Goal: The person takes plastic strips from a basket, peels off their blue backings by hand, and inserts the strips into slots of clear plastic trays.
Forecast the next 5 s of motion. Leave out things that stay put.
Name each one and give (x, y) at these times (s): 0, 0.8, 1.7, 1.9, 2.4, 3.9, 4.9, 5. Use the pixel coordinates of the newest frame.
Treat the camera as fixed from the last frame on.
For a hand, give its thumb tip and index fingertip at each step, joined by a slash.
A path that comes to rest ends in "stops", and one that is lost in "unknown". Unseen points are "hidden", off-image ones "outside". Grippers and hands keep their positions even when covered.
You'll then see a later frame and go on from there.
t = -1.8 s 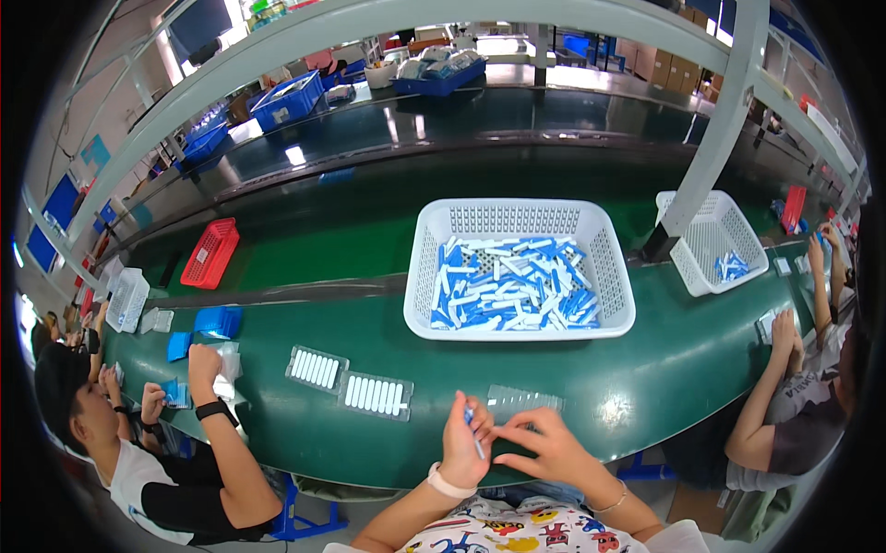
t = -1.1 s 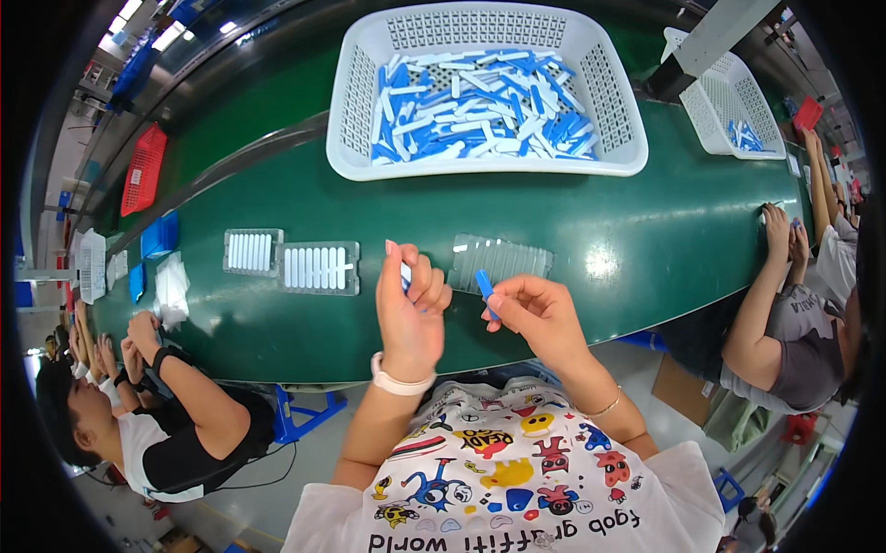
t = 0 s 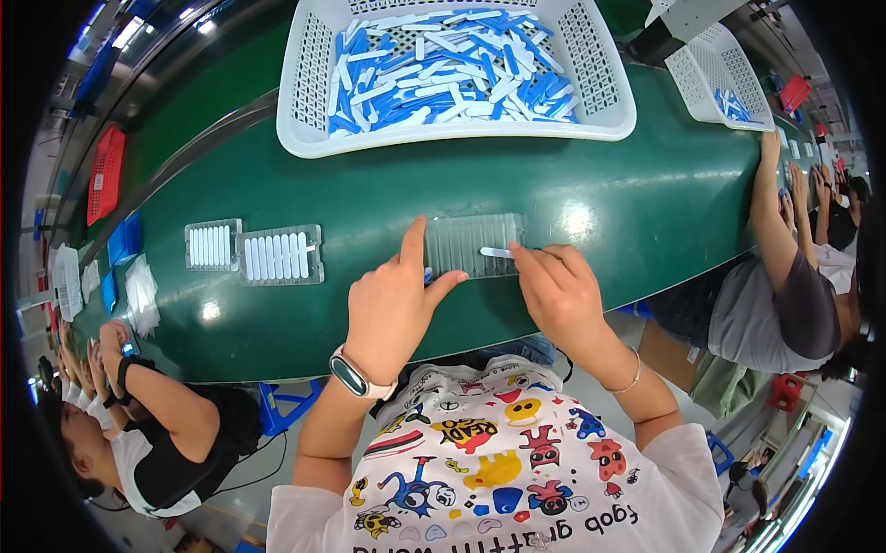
small bunch of blue and white strips: (428, 275) (450, 303) (422, 307) (420, 306) (424, 306) hidden (440, 280) (441, 281)
blue and white plastic strip: hidden (468, 301) (488, 237) (490, 236) hidden (501, 249) stops
blue and white plastic strip: hidden hidden (468, 290) (468, 289) (474, 299) (532, 218) (485, 239) (485, 239)
left hand: (464, 278)/(420, 219) (467, 309)/(484, 291) (460, 299)/(462, 296) (459, 298)/(457, 302) (451, 300)/(459, 303) (477, 296)/(489, 251) (476, 272)/(471, 281) (474, 273)/(468, 283)
right hand: (527, 274)/(518, 245) (504, 280)/(496, 257) (523, 262)/(519, 254) (519, 276)/(500, 251) (484, 288)/(483, 278) (543, 202)/(543, 196) (508, 260)/(489, 242) (504, 267)/(489, 248)

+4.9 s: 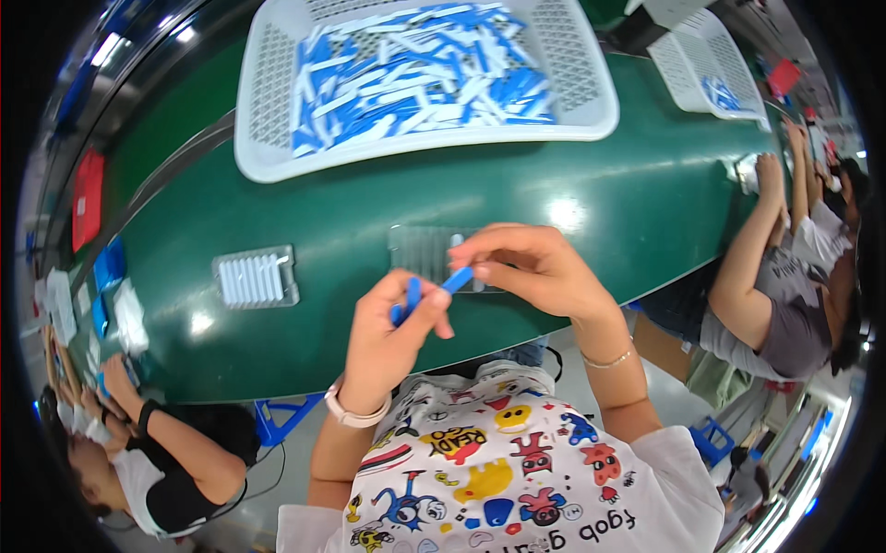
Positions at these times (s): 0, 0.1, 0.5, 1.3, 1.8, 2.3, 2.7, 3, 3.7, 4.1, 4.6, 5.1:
small bunch of blue and white strips: (406, 301) (407, 302) (395, 307) (398, 336) (386, 333) (386, 344) (395, 344) (410, 340) (409, 338) (413, 342) (404, 331) (389, 288)
blue and white plastic strip: (457, 279) (456, 284) (443, 292) (430, 264) stops
blue and white plastic strip: hidden hidden (396, 298) (397, 310) (417, 249) (421, 266) stops
blue and white plastic strip: hidden hidden hidden hidden hidden (420, 332) (434, 338) (463, 271) (452, 258) stops
blue and white plastic strip: hidden hidden hidden hidden hidden hidden hidden hidden (422, 335) (435, 343) (459, 323) (460, 312)
left hand: (442, 291)/(438, 300) (440, 293)/(436, 302) (425, 297)/(427, 300) (396, 310)/(430, 294) (398, 325)/(391, 274) (420, 324)/(417, 332) (430, 328)/(426, 338) (406, 343)/(424, 290) (419, 340)/(416, 269) (430, 356)/(414, 271) (417, 329)/(442, 308) (413, 278)/(418, 268)
right hand: (475, 277)/(453, 261) (472, 284)/(454, 265) (460, 301)/(448, 281) (441, 300)/(438, 280) (436, 303)/(433, 275) (451, 308)/(444, 282) (450, 337)/(437, 323) (475, 251)/(483, 239) (473, 253)/(473, 223) (447, 329)/(438, 312) (504, 330)/(494, 337) (455, 322)/(456, 292)

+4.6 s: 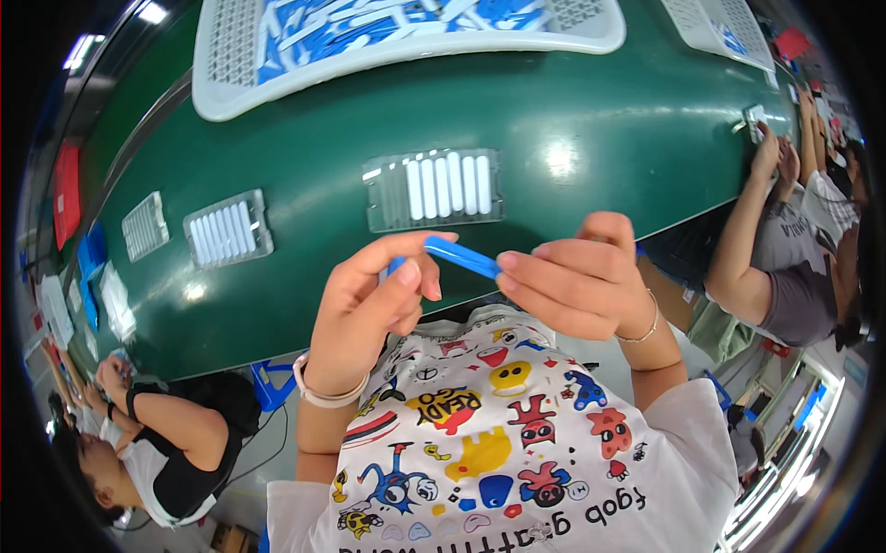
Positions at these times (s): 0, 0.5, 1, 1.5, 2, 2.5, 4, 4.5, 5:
clear plastic slotted tray: (433, 189) (433, 189) (433, 189) (433, 189) (433, 189) (477, 178) (490, 177) stops
small bunch of blue and white strips: (397, 268) (379, 220) hidden hidden hidden hidden (397, 220) (411, 237) (414, 251)
blue and white plastic strip: (462, 257) (463, 245) (463, 235) (464, 227) hidden hidden hidden hidden hidden
blue and white plastic strip: hidden hidden hidden hidden hidden hidden (415, 197) (439, 206) (466, 212)
left hand: (412, 266)/(442, 240) (407, 208)/(412, 197) (404, 204)/(384, 159) (445, 245)/(421, 252) (457, 234)/(429, 227) (433, 210)/(414, 193) (421, 211)/(438, 214) (445, 226)/(453, 239) (465, 234)/(460, 244)
right hand: (515, 266)/(505, 273) (458, 256)/(458, 218) (488, 182)/(486, 156) (477, 275)/(474, 257) (480, 293)/(477, 259) (497, 250)/(481, 225) (538, 229)/(551, 219) (530, 161)/(552, 165) (472, 209)/(438, 180)

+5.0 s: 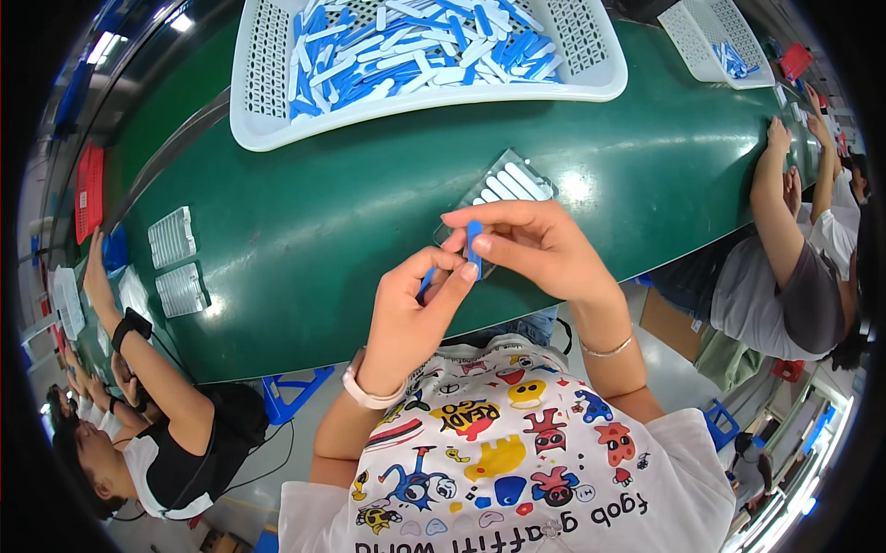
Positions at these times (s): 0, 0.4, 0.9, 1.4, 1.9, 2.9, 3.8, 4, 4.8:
clear plastic slotted tray: (498, 200) (498, 200) (498, 200) (498, 200) (488, 218) (369, 231) (196, 178) stops
clear plastic slotted tray: (172, 236) (172, 236) (172, 236) (172, 236) (172, 236) (172, 236) (244, 270) (303, 260) (400, 186)
small bunch of blue and white strips: (426, 282) (423, 286) hidden hidden hidden hidden hidden hidden (323, 204)
left hand: (472, 268)/(467, 277) (468, 273)/(463, 279) (491, 285)/(432, 225) (465, 266)/(418, 221) (496, 280)/(480, 229) (429, 279)/(400, 235) (233, 270)/(219, 283) (280, 278)/(278, 279) (328, 194)/(336, 181)
right hand: (478, 246)/(449, 219) (492, 244)/(459, 227) (468, 216)/(466, 204) (471, 223)/(470, 215) (520, 203)/(499, 151) (433, 250)/(404, 179) (274, 304)/(238, 260) (347, 294)/(306, 247) (456, 314)/(447, 229)

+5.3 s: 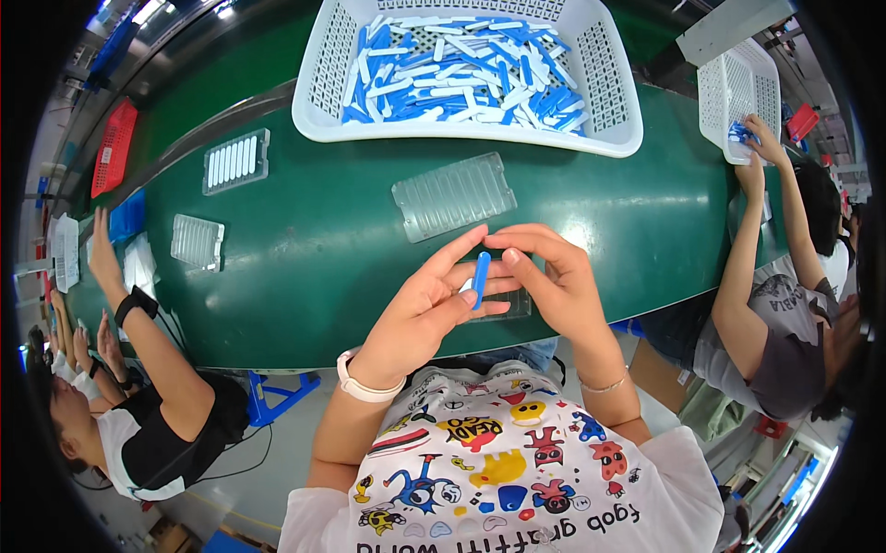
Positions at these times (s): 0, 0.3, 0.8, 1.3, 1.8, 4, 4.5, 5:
blue and white plastic strip: (480, 278) (502, 299) (516, 285) stops
blue and white plastic strip: hidden hidden (445, 304) (498, 336) (519, 346) (501, 291) stops
left hand: (479, 289)/(484, 230) (489, 302)/(497, 249) (451, 306)/(442, 230) (469, 331)/(456, 274) (501, 364)/(513, 338) unknown
right hand: (508, 258)/(493, 241) (521, 278)/(514, 269) (518, 272)/(524, 238) (522, 343)/(524, 343) (528, 349)/(531, 334) (822, 340)/(827, 253) (661, 122)/(657, 115) (637, 121)/(633, 115)

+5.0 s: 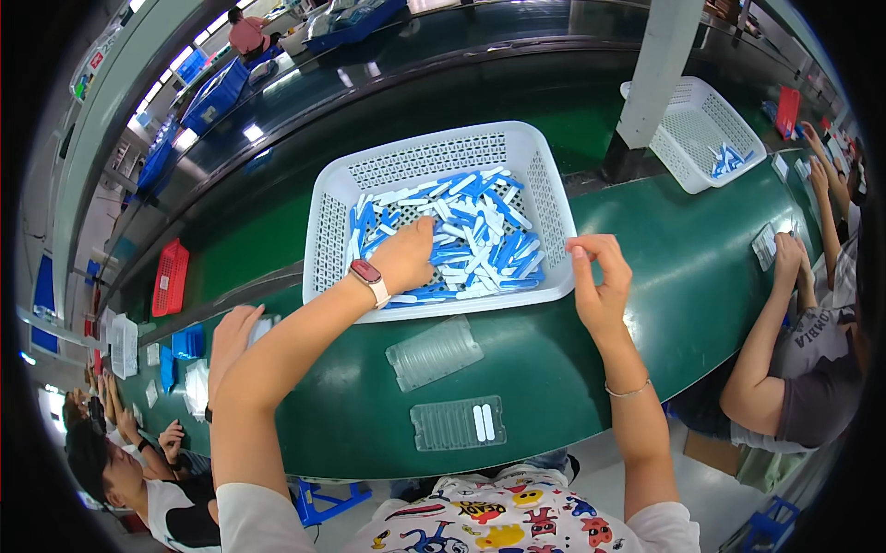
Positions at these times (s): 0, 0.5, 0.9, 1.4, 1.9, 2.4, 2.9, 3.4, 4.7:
large bunch of blue and white strips: (432, 243) (394, 207) (366, 176) (384, 196) (396, 231) (393, 235) (387, 409) (397, 457) (403, 460)
blue and white plastic strip: hidden hidden hidden hidden hidden (454, 314) (471, 398) (478, 415) (480, 417)
left hand: (425, 261)/(428, 226) (414, 196)/(418, 212) (390, 149)/(387, 176) (350, 139)/(367, 172) (399, 189)/(414, 220) (380, 193)/(392, 216) (406, 414)/(407, 426) (411, 470)/(410, 487) (411, 477)/(406, 490)
right hand: (580, 247)/(574, 243) (581, 247)/(574, 243) (579, 248)/(572, 245) (486, 199)/(468, 161) (465, 223)/(445, 204) (462, 322)/(454, 323) (487, 403)/(479, 394) (479, 416)/(473, 397) (484, 446)/(478, 435)

